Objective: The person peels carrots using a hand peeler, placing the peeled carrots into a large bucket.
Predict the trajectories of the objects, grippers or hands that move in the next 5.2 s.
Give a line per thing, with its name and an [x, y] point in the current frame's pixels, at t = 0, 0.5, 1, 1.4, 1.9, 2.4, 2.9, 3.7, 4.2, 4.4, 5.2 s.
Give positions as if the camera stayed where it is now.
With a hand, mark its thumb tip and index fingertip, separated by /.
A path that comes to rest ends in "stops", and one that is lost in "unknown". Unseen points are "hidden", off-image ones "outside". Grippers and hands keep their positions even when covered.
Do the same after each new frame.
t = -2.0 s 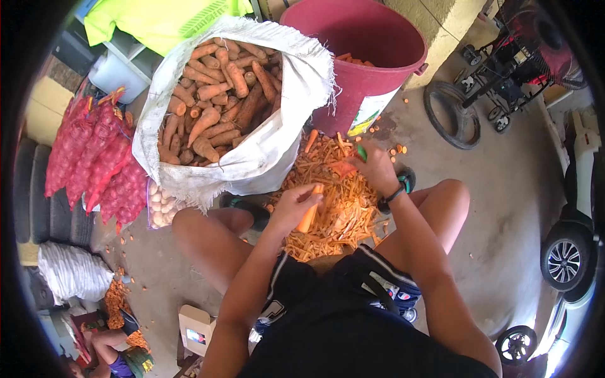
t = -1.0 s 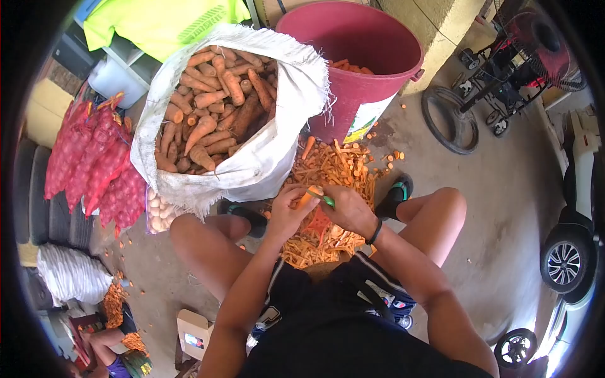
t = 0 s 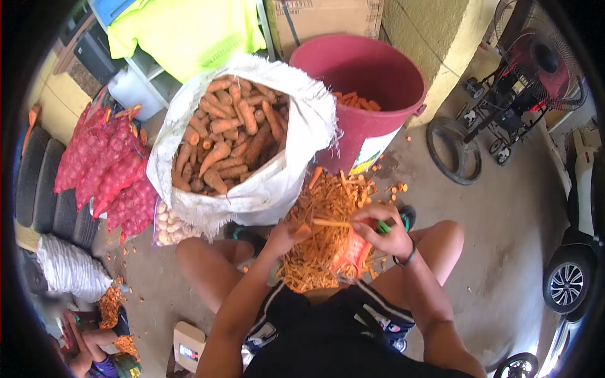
short tapered carrot: [302, 230] [360, 58] hidden hidden hidden hidden hidden hidden hidden hidden hidden
orange hand peeler: [354, 253] [394, 234] [387, 211] [399, 204] [408, 205] [412, 205] [409, 204] stops
green-handled knife: [382, 227] [418, 201] [412, 179] [423, 181] [434, 184] [419, 199] [416, 198] stops
left hand: [308, 233]/[300, 231] [307, 174]/[307, 159] [262, 238]/[266, 220] [266, 247]/[271, 230] [207, 222]/[202, 202] [90, 242]/[76, 227] [91, 241]/[80, 230] [95, 244]/[83, 233] [96, 244]/[83, 232] [95, 245]/[83, 233] [100, 243]/[82, 234]
right hand: [357, 226]/[354, 221] [392, 205]/[388, 203] [404, 178]/[385, 185] [416, 172]/[399, 178] [427, 174]/[410, 179] [431, 173]/[414, 178] [429, 172]/[412, 178] [426, 174]/[410, 179] stops

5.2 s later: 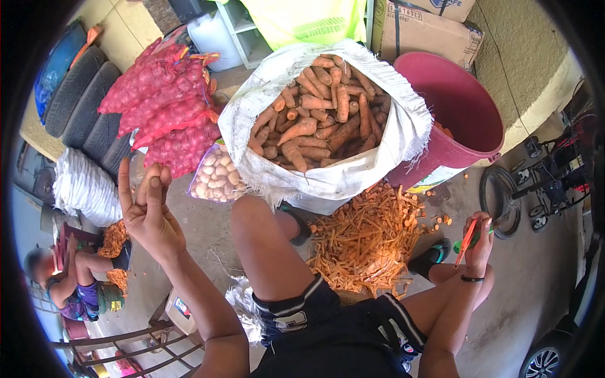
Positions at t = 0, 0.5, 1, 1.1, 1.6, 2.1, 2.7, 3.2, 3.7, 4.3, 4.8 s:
left hand: [152, 181]/[128, 163] [155, 180]/[144, 167] [145, 192]/[136, 180] [137, 196]/[128, 185] [108, 229]/[93, 212] [105, 228]/[87, 212] [104, 223]/[81, 210] [108, 221]/[86, 208] [116, 209]/[85, 201] stops

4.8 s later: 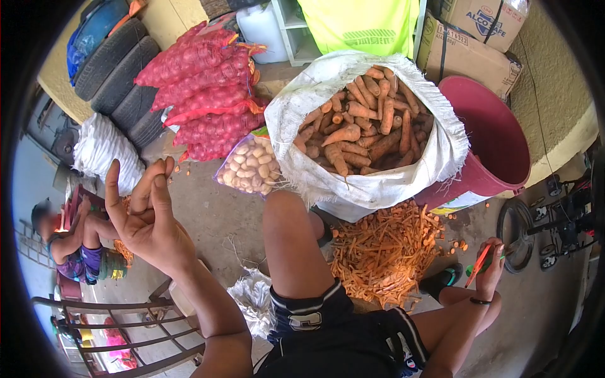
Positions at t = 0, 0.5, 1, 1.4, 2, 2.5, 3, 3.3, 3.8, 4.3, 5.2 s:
orange hand peeler: [478, 264] [478, 264] [479, 263] [479, 262] [477, 261] [477, 262] [476, 262] [476, 261] [422, 266] [162, 283] [161, 284]
green-handled knife: [487, 261] [487, 261] [488, 260] [488, 260] [487, 258] [486, 258] [486, 258] [486, 258] [451, 236] [104, 204] [107, 218]
left hand: [156, 179]/[119, 164] [156, 178]/[120, 163] [157, 180]/[125, 165] [158, 177]/[137, 155] [175, 178]/[162, 160] [175, 180]/[164, 165] [174, 179]/[164, 160] [173, 179]/[163, 160] [148, 187]/[141, 172] [98, 234]/[66, 221] [105, 248]/[73, 232]
right hand: [502, 244]/[489, 243] [503, 244]/[489, 243] [502, 244]/[489, 243] [502, 244]/[488, 242] [501, 242]/[487, 242] [500, 242]/[487, 242] [500, 243]/[486, 242] [500, 242]/[486, 241] [438, 232]/[428, 231] [93, 216]/[112, 208] [102, 230]/[114, 223]

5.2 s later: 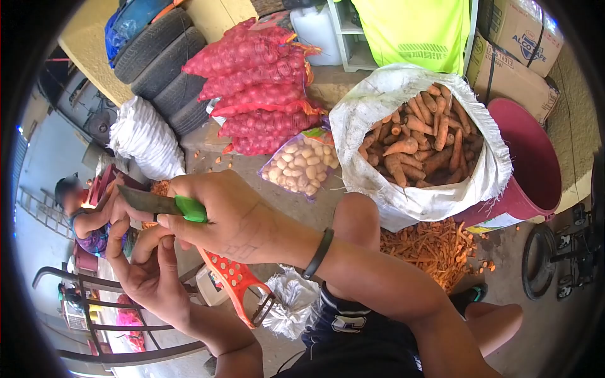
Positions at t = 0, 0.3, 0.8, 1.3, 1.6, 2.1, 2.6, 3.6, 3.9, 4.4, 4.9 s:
orange hand peeler: [237, 282] [246, 282] [251, 282] [254, 278] [256, 276] [258, 275] [260, 274] [449, 224] [498, 256] [505, 261] [500, 264]
green-handled knife: [176, 206] [179, 212] [184, 212] [193, 205] [198, 204] [202, 202] [207, 200] [481, 220] [529, 262] [532, 272] [525, 267]
left hand: [164, 238]/[124, 216] [165, 237]/[124, 213] [174, 239]/[130, 214] [181, 236]/[140, 207] [185, 235]/[143, 205] [189, 230]/[149, 201] [193, 229]/[155, 199] [327, 208]/[324, 192] [471, 273]/[476, 261] [488, 261]/[489, 258] [464, 237]/[471, 223]
right hand: [168, 219]/[183, 212] [173, 225]/[194, 211] [181, 229]/[199, 216] [187, 221]/[208, 214] [192, 221]/[211, 215] [196, 214]/[215, 213] [199, 212]/[212, 209] [461, 220]/[459, 217] [511, 258]/[514, 250] [515, 264]/[520, 256] [511, 262]/[515, 256]

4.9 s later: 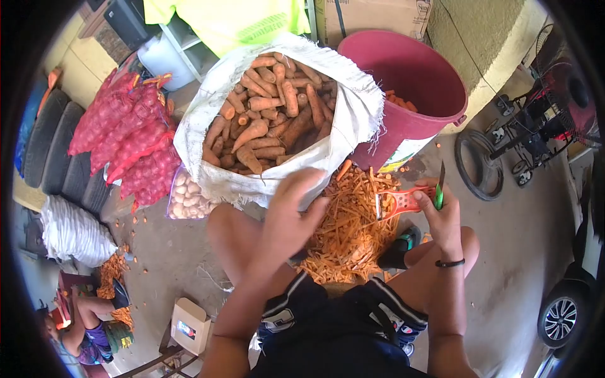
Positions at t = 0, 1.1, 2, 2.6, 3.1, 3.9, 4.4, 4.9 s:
long slender carrot: [315, 107] [320, 88] [339, 207] [337, 232] [338, 225] [337, 221] stops
orange hand peeler: [402, 201] [378, 214] [356, 231] [360, 212] [381, 188] [379, 190] [371, 200] [359, 217]
green-handled knife: [440, 191] [392, 200] [360, 210] [384, 202] [407, 183] [408, 183] [399, 191] [383, 207]
left hand: [323, 199]/[323, 181] [303, 82]/[303, 70] [346, 209]/[344, 206] [345, 209]/[351, 201] [341, 209]/[349, 202] [340, 206]/[349, 200] [341, 202]/[350, 196] [342, 200]/[349, 193]
right hand: [416, 194]/[420, 184] [387, 206]/[388, 197] [363, 222]/[368, 216] [370, 210]/[378, 194] [382, 194]/[392, 181] [387, 189]/[400, 175] [377, 201]/[387, 184] [361, 217]/[373, 197]

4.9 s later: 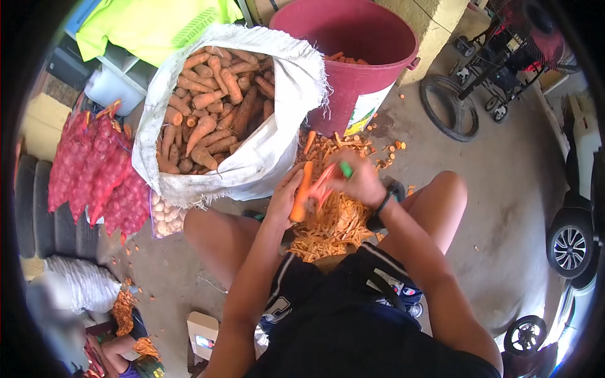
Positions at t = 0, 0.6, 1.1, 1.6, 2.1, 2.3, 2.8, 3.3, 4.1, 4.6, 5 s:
long slender carrot: [302, 192] [303, 198] [304, 200] [304, 196] [306, 187] [286, 180] [307, 174] [297, 205] hidden hidden hidden
orange hand peeler: [322, 185] [323, 180] [332, 156] [336, 157] [339, 160] [336, 171] [328, 209] [364, 211] [371, 196] [369, 198] [366, 197]
green-handled knife: [345, 168] [346, 161] [363, 142] [364, 142] [362, 144] [350, 153] [325, 177] [354, 184] [368, 168] [362, 172] [358, 171]
left hand: [302, 172]/[309, 163] [305, 179]/[312, 171] [305, 181]/[311, 173] [303, 177]/[311, 169] [303, 165]/[306, 152] [278, 157]/[295, 163] [312, 174]/[311, 177] [310, 190]/[304, 198] [253, 107]/[262, 108] [251, 106]/[239, 104] [266, 105]/[263, 106]
right hand: [325, 184]/[332, 161] [327, 176]/[333, 154] [340, 154]/[350, 134] [342, 154]/[351, 137] [344, 156]/[356, 137] [344, 159]/[347, 147] [324, 181]/[326, 175] [358, 195]/[361, 190] [367, 175]/[370, 171] [362, 182]/[365, 178] [358, 182]/[360, 176]

